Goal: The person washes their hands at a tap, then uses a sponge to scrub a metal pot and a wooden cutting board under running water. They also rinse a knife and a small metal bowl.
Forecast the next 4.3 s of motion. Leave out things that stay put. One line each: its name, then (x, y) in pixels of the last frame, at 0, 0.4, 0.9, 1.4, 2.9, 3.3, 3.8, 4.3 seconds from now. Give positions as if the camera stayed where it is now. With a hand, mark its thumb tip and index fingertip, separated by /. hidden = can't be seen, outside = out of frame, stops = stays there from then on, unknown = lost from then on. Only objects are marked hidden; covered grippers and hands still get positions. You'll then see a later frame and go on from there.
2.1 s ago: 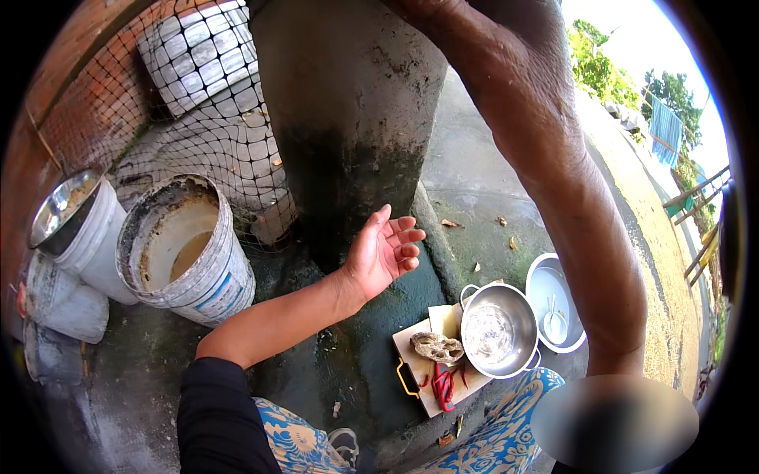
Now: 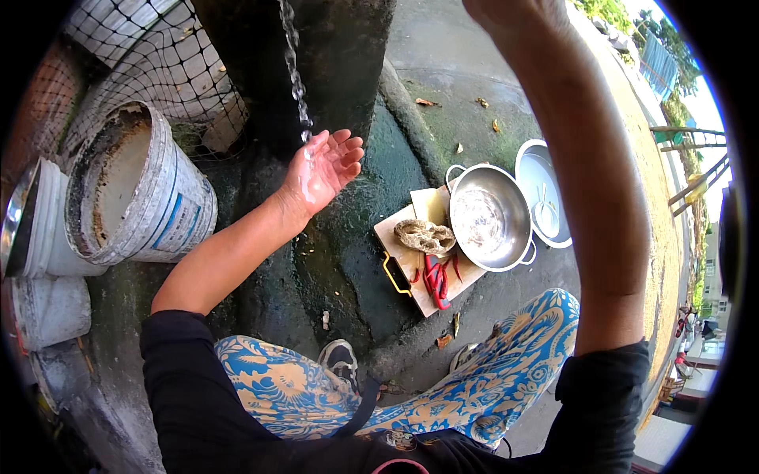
left hand: (311, 134)/(330, 135) (303, 160)/(311, 162) (326, 170)/(326, 162) (335, 182)/(336, 180) (291, 180)/(309, 171) (293, 176)/(316, 179) (289, 191)/(303, 192) (311, 188)/(328, 191)
right hand: outside (306, 184)/(299, 182) (323, 169)/(304, 167) (324, 166)/(314, 164) (294, 193)/(298, 173) (305, 198)/(294, 204) (302, 196)/(298, 195) (309, 207)/(297, 212)

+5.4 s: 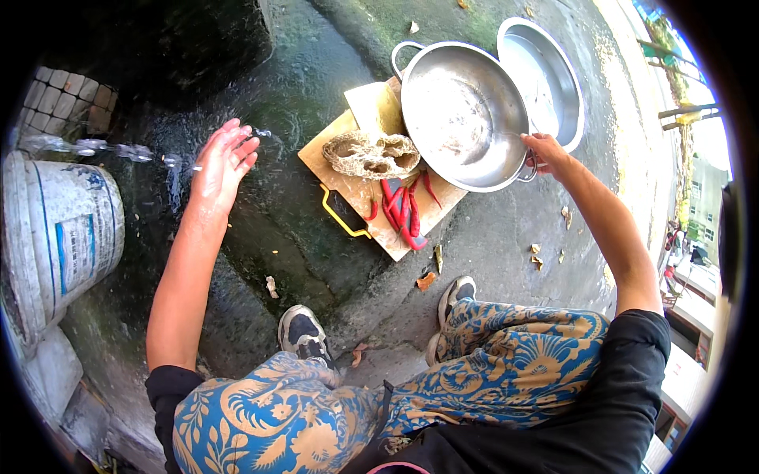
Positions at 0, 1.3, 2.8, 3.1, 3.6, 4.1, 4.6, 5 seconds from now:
steel pot with two handles: (464, 116) (209, 166) (215, 180) (226, 171) (216, 168) (212, 178) (201, 175) (214, 183)
tan loofah sponge: (371, 155) (371, 155) (244, 188) (194, 214) (201, 216) (193, 220) (195, 221) (178, 195)
left hand: (232, 130)/(238, 121) (198, 258)/(201, 258) (230, 256)/(224, 260) (241, 239)/(241, 244) (239, 230)/(240, 233) (236, 236)/(241, 235) (234, 226)/(239, 224) (241, 228)/(243, 225)
right hand: (522, 136)/(526, 146) (372, 168)/(347, 115) (286, 182)/(255, 168) (239, 210)/(218, 190) (255, 208)/(230, 192) (246, 211)/(226, 189) (253, 205)/(229, 185) (232, 183)/(214, 161)

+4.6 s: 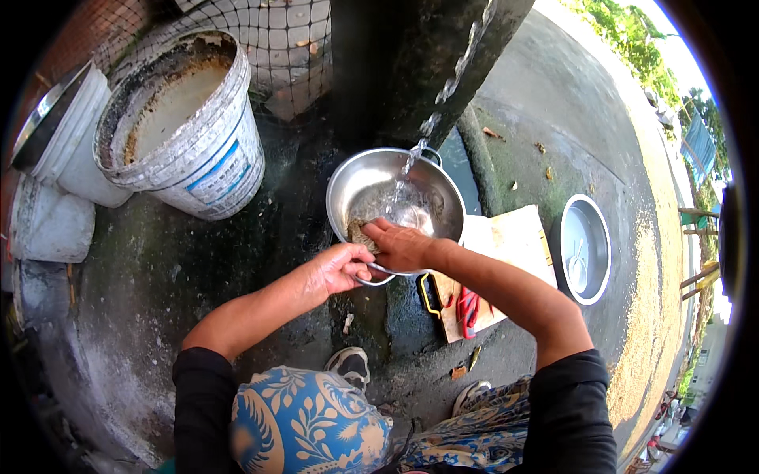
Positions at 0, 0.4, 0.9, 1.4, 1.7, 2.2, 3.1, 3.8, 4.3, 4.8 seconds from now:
steel pot with two handles: (395, 210) (408, 220) (411, 239) (408, 231) (386, 214) (392, 216) (415, 234) (410, 218) (351, 207) (474, 219)
tan loofah sponge: (362, 235) (358, 211) (405, 156) (429, 195) (359, 244) (369, 246) (408, 184) (500, 201) (555, 213) (581, 278)
left hand: (369, 258)/(372, 259) (379, 261)/(382, 260) (380, 281)/(383, 280) (371, 274)/(373, 275) (357, 260)/(361, 261) (360, 261)/(365, 262) (380, 279)/(384, 281) (373, 260)/(374, 262) (380, 267)/(397, 275) (430, 262)/(437, 269)
right hand: (385, 253)/(374, 230) (377, 230)/(372, 209) (410, 176)/(406, 153) (440, 212)/(425, 200) (381, 255)/(369, 239) (389, 259)/(374, 243) (419, 202)/(414, 187) (496, 195)/(493, 172) (559, 208)/(558, 187) (582, 272)/(587, 256)

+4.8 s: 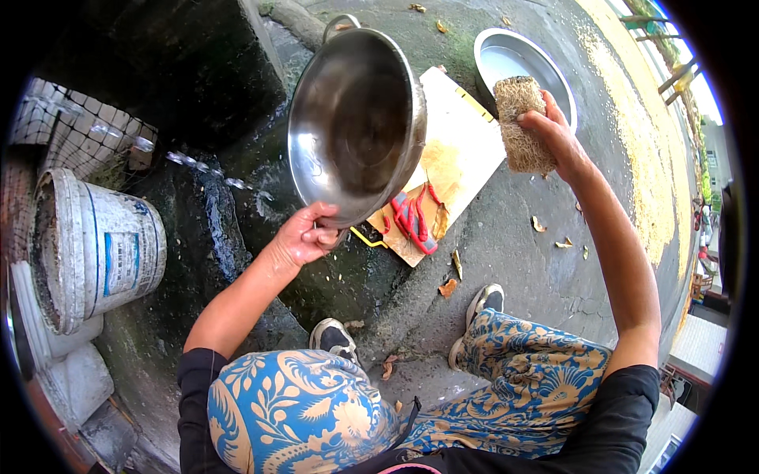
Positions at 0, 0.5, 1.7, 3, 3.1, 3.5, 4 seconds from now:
steel pot with two handles: (356, 128) (354, 52) (375, 45) stops
tan loofah sponge: (524, 124) (500, 103) (463, 125) (440, 122) stops
small red chili pepper: (385, 225) (385, 225) hidden (267, 184) (259, 179) (249, 187) (204, 179)
red chili pepper: hidden hidden hidden (311, 170) (294, 173) (268, 177) hidden
left hand: (328, 205)/(342, 207) (341, 84)/(339, 85) (385, 225)/(373, 222) (267, 180)/(270, 176) (265, 183)/(265, 174) (265, 187)/(264, 174) (225, 172)/(226, 171)
right hand: (522, 117)/(522, 93) (497, 95)/(501, 75) (454, 122)/(454, 97) (319, 179)/(314, 176) (303, 184)/(297, 181) (275, 186)/(270, 185) (190, 97)/(188, 78)

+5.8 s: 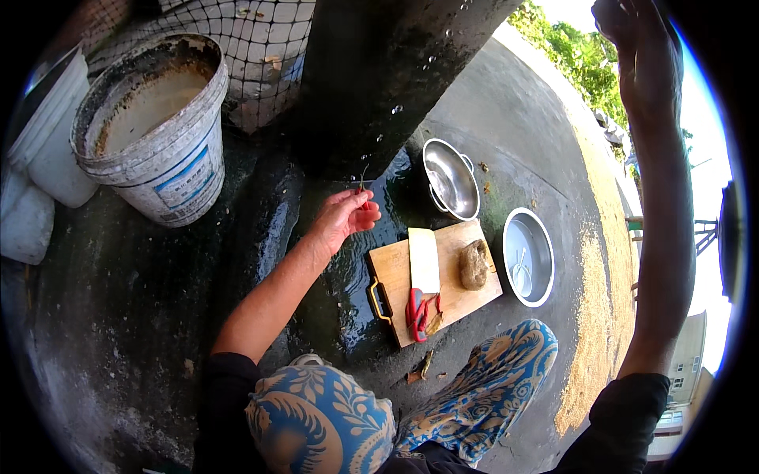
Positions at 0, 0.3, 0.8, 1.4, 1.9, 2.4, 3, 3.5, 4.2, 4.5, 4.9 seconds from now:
small red chili pepper: (359, 197) (351, 204) (341, 214) (339, 213) (337, 212) (346, 226) (368, 241) (329, 203) (343, 213) (349, 218) (358, 224)
slender red chili pepper: (417, 312) (417, 312) (417, 312) (417, 312) (410, 315) (410, 285) (378, 259) (338, 219) (367, 242) (363, 243) (358, 244)
long red chili pepper: (425, 313) (425, 313) (425, 313) (425, 313) (425, 313) (425, 313) (425, 313) (425, 313) (403, 264) (381, 256) (368, 250)
left hand: (364, 196)/(370, 199) (357, 205)/(360, 209) (347, 217)/(348, 224) (348, 224)/(346, 231) (340, 216)/(347, 216) (351, 229)/(358, 234) (378, 245)/(379, 244) (336, 206)/(344, 207) (374, 224)/(378, 229) (393, 242)/(393, 238) (370, 231)/(371, 229)

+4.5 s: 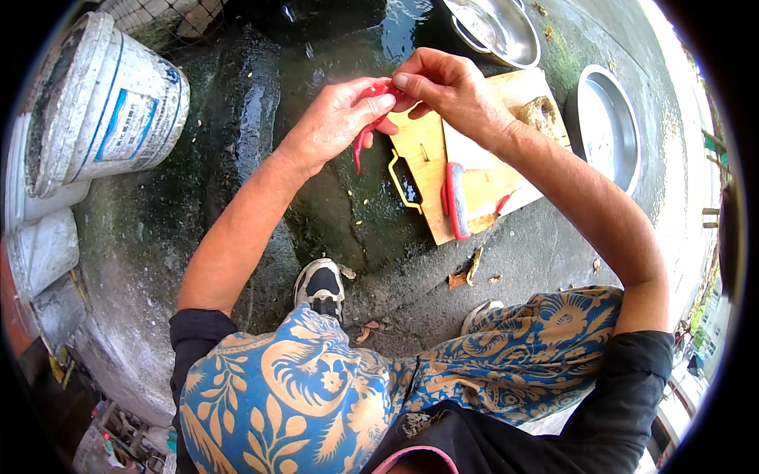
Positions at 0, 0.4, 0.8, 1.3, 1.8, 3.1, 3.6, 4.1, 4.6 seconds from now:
cleaver with red and grey handle: (463, 152) (463, 152) (463, 152) (463, 152) (463, 152) (463, 152) (463, 152) (480, 133) (480, 129)
small red chili pepper: (321, 78) (334, 84) (327, 79) (384, 130) (370, 128) (278, 71) hidden hidden hidden
slender red chili pepper: (347, 110) (342, 114) (369, 125) (401, 139) (393, 129) (291, 65) hidden hidden hidden
long red chili pepper: (366, 128) (353, 121) (356, 111) (422, 134) (410, 136) (294, 98) (302, 42) (307, 74) (327, 83)
thin red chili pepper: (503, 203) (503, 203) (501, 208) (453, 139) (449, 138) (312, 65) hidden hidden hidden
left hand: (393, 99)/(400, 94) (354, 89)/(363, 86) (350, 77)/(350, 85) (417, 150)/(408, 133) (403, 149)/(407, 144) (308, 70)/(319, 68) outside (308, 16)/(301, 25) (328, 33)/(339, 43)
right hand: (402, 77)/(401, 85) (462, 140)/(470, 134) (508, 201)/(504, 196) (437, 143)/(432, 135) (422, 144)/(420, 133) (410, 150)/(393, 147) (423, 206)/(404, 182) (483, 192)/(480, 184) (446, 230)/(445, 227)

